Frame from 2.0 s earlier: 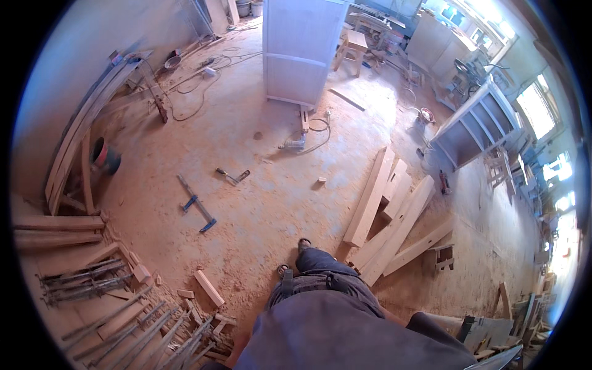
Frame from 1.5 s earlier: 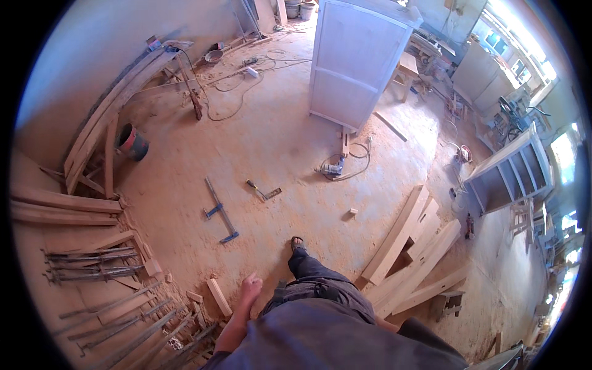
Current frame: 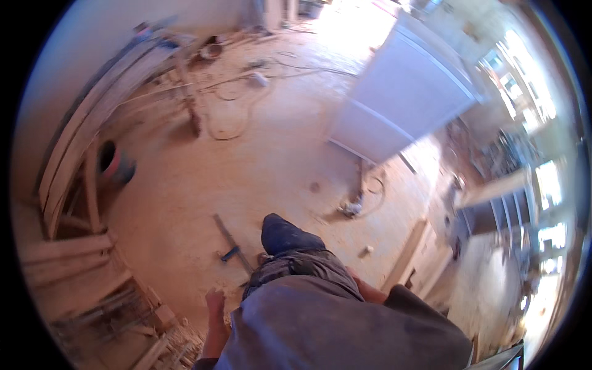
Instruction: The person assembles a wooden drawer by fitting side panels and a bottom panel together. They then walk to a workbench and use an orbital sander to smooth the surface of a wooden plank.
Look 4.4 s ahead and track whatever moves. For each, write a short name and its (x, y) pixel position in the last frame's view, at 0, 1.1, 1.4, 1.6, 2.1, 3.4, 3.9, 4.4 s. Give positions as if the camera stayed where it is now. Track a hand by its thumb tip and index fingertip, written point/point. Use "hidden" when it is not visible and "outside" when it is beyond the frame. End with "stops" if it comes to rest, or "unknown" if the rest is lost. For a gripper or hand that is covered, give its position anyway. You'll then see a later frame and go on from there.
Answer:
small black angle grinder: (167, 43) (167, 43) (167, 43) (167, 43) (167, 43) (147, 44) (84, 123) (89, 139)
bundle of long wooden planks: hidden (189, 98) (172, 104) (162, 89) (141, 70) stops
left hand: (224, 293)/(223, 292) (199, 108)/(205, 92) (189, 105)/(196, 97) (179, 89)/(183, 83) (138, 70)/(137, 67) (145, 51)/(142, 55) (88, 111)/(85, 111) (93, 131)/(91, 129)
right hand: (336, 273)/(342, 273) (222, 106)/(226, 100) (209, 92)/(206, 90) (193, 75)/(191, 73) (192, 44)/(194, 42) (152, 50)/(156, 50) (141, 86)/(141, 86) (175, 155)/(183, 157)

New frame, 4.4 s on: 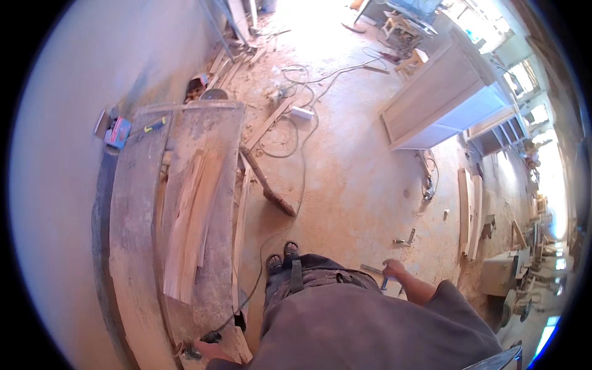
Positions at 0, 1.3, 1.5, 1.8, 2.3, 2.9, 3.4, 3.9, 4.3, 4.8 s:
left hand: (208, 338)/(198, 337) (334, 239)/(327, 220) (344, 237)/(341, 218) (313, 221)/(303, 212) (344, 150)/(338, 145) (328, 108)/(323, 110) (346, 85)/(341, 87) (366, 27)/(362, 26) (355, 29)/(350, 29) (358, 20)/(355, 21)
right hand: (385, 274)/(382, 268) (372, 304)/(370, 300) (380, 285)/(378, 283) (387, 263)/(384, 260) (402, 207)/(401, 206) (407, 145)/(405, 147) (403, 94)/(401, 94) (399, 77)/(397, 80) (398, 62)/(397, 64) (394, 56)/(393, 58)

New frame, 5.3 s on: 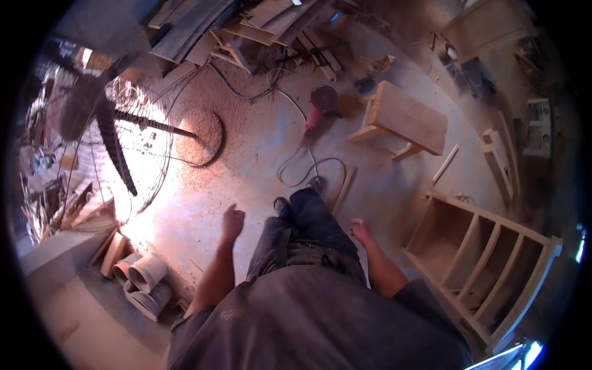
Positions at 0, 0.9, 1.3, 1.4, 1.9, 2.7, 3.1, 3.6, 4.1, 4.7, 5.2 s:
red disc sander: (315, 117) (315, 117) (313, 112) (320, 110) (332, 219) (318, 338) (345, 336) (369, 334) outside outside outside
left hand: (239, 214)/(233, 206) (252, 191)/(243, 175) (246, 188)/(237, 173) (247, 188)/(239, 174) (248, 194)/(247, 183) (372, 207)/(374, 198) (425, 279)/(427, 274) (429, 317)/(430, 312) (441, 308)/(441, 303) (439, 341)/(442, 335) outside
right hand: (351, 224)/(350, 221) (292, 158)/(295, 158) (298, 135)/(300, 137) (303, 130)/(304, 133) (304, 245)/(301, 249) (298, 328)/(291, 331) (338, 327)/(335, 328) (367, 332)/(366, 333) outside outside outside

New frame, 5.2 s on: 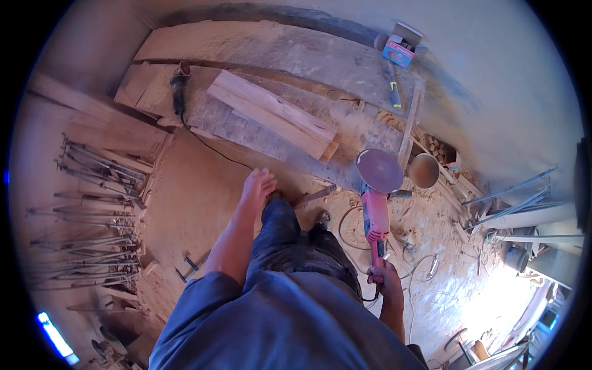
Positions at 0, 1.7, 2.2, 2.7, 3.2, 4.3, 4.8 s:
red disc sander: (376, 208) (358, 226) (351, 223) (336, 279) (346, 289) (335, 271) (326, 263)
bundle of long wooden planks: (275, 115) (284, 73) (293, 97) (334, 159) (333, 162) (320, 152) (320, 152)
short wooden plank: hidden (308, 100) (308, 100) (308, 100) (308, 100) (296, 94) (286, 88)
left hand: (265, 173)/(266, 171) (274, 93)/(280, 65) (269, 116)/(278, 90) (308, 172)/(330, 152) (311, 168)/(335, 154) (282, 107)/(286, 92) (268, 103)/(265, 90)
right hand: (373, 269)/(373, 263) (322, 266)/(326, 264) (318, 267)/(327, 266) (300, 314)/(303, 312) (310, 320)/(313, 317) (299, 296)/(301, 297) (289, 299)/(291, 300)

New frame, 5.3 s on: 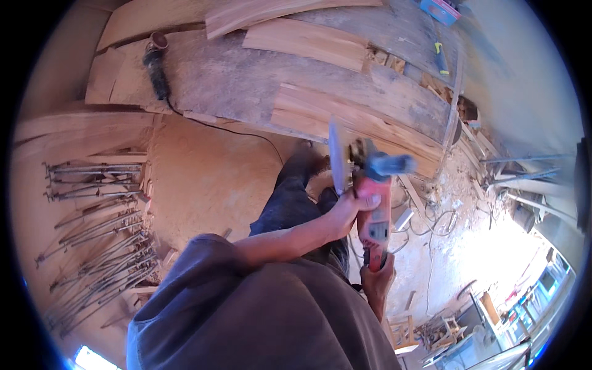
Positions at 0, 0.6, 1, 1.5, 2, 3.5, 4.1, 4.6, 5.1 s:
red disc sander: (373, 196) (330, 162) (331, 162) (311, 144) (345, 158) (319, 122) (329, 136) (379, 173) (414, 205)
left hand: (376, 200)/(377, 190) (315, 180)/(304, 155) (290, 154)/(288, 151) (272, 134)/(270, 128) (316, 145)/(309, 140) (278, 118)/(274, 117) (293, 122)/(288, 120) (361, 154)/(354, 147) (403, 181)/(399, 178)
right hand: (366, 264)/(380, 254) (335, 222)/(342, 208) (328, 216)/(336, 214) (318, 199)/(324, 195) (350, 209)/(356, 200) (336, 177)/(340, 173) (340, 190)/(346, 184) (374, 221)/(377, 215) (389, 244)/(388, 246)

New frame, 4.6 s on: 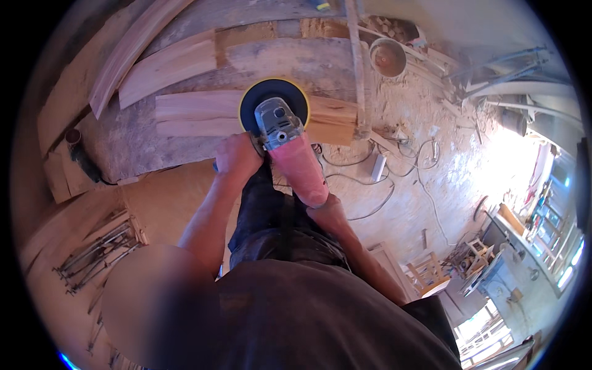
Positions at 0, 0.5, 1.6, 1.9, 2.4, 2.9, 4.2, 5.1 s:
red disc sander: (292, 155) (355, 170) (304, 160) (349, 167) (357, 158) (272, 145) (212, 223) (218, 130)
bundle of long wooden planks: (254, 115) (254, 115) (254, 115) (254, 115) (254, 115) (254, 115) (263, 107) (259, 105)
left hand: (258, 149)/(250, 144) (323, 153)/(319, 151) (280, 153)/(272, 146) (323, 146)/(316, 141) (325, 136)/(320, 132) (232, 141)/(228, 133) (188, 251)/(191, 244) (182, 148)/(181, 145)
right hand: (310, 207)/(315, 196) (344, 219)/(346, 220) (316, 213)/(317, 205) (332, 217)/(334, 214) (337, 213)/(339, 216) (288, 202)/(292, 190) (281, 155)/(271, 122) (262, 179)/(268, 167)

